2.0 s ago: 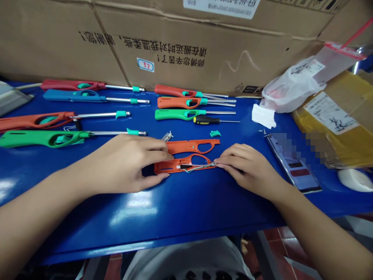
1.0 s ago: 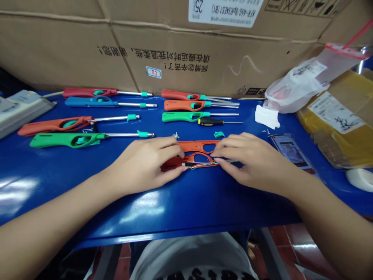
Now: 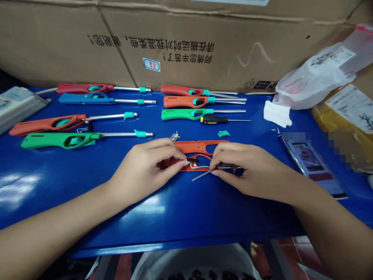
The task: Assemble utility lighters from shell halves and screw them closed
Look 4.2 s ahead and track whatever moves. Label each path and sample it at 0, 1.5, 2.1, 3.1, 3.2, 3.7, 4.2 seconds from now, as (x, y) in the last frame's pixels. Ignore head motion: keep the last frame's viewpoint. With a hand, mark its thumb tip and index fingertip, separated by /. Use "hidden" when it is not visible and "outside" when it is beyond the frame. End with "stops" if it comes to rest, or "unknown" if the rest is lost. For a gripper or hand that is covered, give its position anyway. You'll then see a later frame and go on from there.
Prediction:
orange lighter shell half with metal tube and wires: (196, 163) (198, 171) (201, 173) (192, 175) stops
teal plastic trigger piece: (224, 134) (224, 134) (211, 157) (200, 160) (196, 160) (199, 161) (201, 168)
left hand: (185, 163)/(184, 162) (188, 174)/(192, 167) (196, 169)/(200, 161) (195, 164)/(191, 169) (193, 162)/(191, 165) (194, 165)/(198, 162) (198, 169)/(195, 169)
right hand: (217, 170)/(214, 173) (226, 141)/(217, 131) (214, 144)/(215, 144) (202, 156)/(196, 153) (202, 161)/(195, 158) (200, 166)/(198, 160) (204, 160)/(196, 157)

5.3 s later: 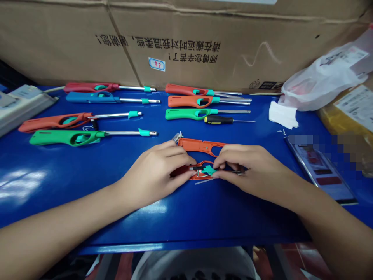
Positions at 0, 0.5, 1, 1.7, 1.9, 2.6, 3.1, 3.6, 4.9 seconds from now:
left hand: (195, 171)/(197, 168) (195, 172)/(197, 168) (195, 174)/(197, 170) (194, 173)/(197, 170) (193, 173)/(197, 170) (193, 173)/(197, 171) (195, 176)/(198, 172) (194, 176)/(202, 167) (190, 178)/(200, 173)
right hand: (216, 171)/(217, 173) (216, 172)/(213, 177) (217, 170)/(211, 177) (217, 167)/(211, 172) (217, 167)/(210, 172) (215, 174)/(215, 182) (217, 174)/(214, 182) (216, 174)/(215, 182) (213, 168)/(214, 175)

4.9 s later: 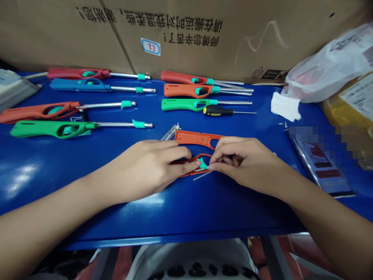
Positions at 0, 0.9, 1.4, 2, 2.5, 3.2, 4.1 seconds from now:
left hand: (186, 171)/(198, 167) (197, 175)/(202, 173) (198, 175)/(202, 174) (194, 177)/(201, 174) (195, 173)/(202, 172) (193, 173)/(201, 172) (192, 175)/(201, 173)
right hand: (211, 162)/(212, 169) (220, 165)/(218, 169) (217, 162)/(213, 169) (221, 164)/(213, 167) (222, 165)/(215, 169) (221, 170)/(217, 178) (219, 173)/(212, 178)

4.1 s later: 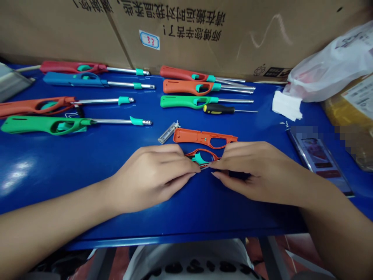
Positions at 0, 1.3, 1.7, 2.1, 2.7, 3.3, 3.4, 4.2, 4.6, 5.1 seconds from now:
orange lighter shell half with metal tube and wires: (195, 159) (187, 165) (187, 160) (187, 162) (189, 160) (191, 156) stops
teal plastic trigger piece: (199, 159) (194, 161) (202, 155) (205, 158) (205, 157) (200, 154) (203, 155) (201, 151) (204, 152) (204, 152)
left hand: (191, 175)/(201, 172) (185, 158)/(186, 162) (183, 166)/(187, 155) (182, 167)/(189, 152) (184, 166)/(191, 151) (183, 162)/(187, 148) (182, 161)/(188, 146) (181, 161)/(186, 146) (182, 161)/(190, 147) (184, 161)/(190, 143)
right hand: (219, 173)/(212, 178) (205, 175)/(196, 165) (204, 173)/(192, 160) (204, 175)/(191, 162) (207, 180)/(192, 164) (212, 178)/(199, 156) (215, 173)/(201, 154) (216, 173)/(203, 157) (218, 164)/(205, 157) (215, 163)/(201, 152)

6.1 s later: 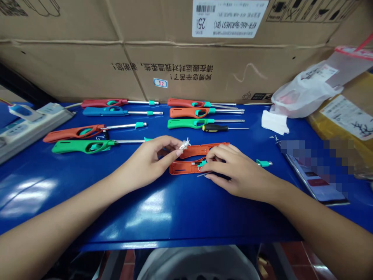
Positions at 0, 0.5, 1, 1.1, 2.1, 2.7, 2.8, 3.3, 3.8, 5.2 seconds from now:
clear gas tank with white valve: (181, 149) (185, 161) (191, 162) (192, 163) (193, 165) stops
left hand: (186, 150)/(186, 149) (184, 160)/(193, 162) (188, 163)/(194, 160) (189, 163)/(195, 161) (190, 167)/(198, 162) (191, 168)/(199, 163) (191, 168)/(199, 163) (191, 168)/(199, 163) (191, 168)/(199, 163) (194, 167)/(200, 163)
right hand: (209, 176)/(205, 176) (208, 177)/(206, 180) (212, 164)/(206, 166) (212, 163)/(205, 165) (210, 165)/(208, 171) (210, 165)/(210, 172) (210, 165)/(210, 172) (210, 166)/(210, 173) (210, 166)/(211, 174) (208, 163)/(206, 167)

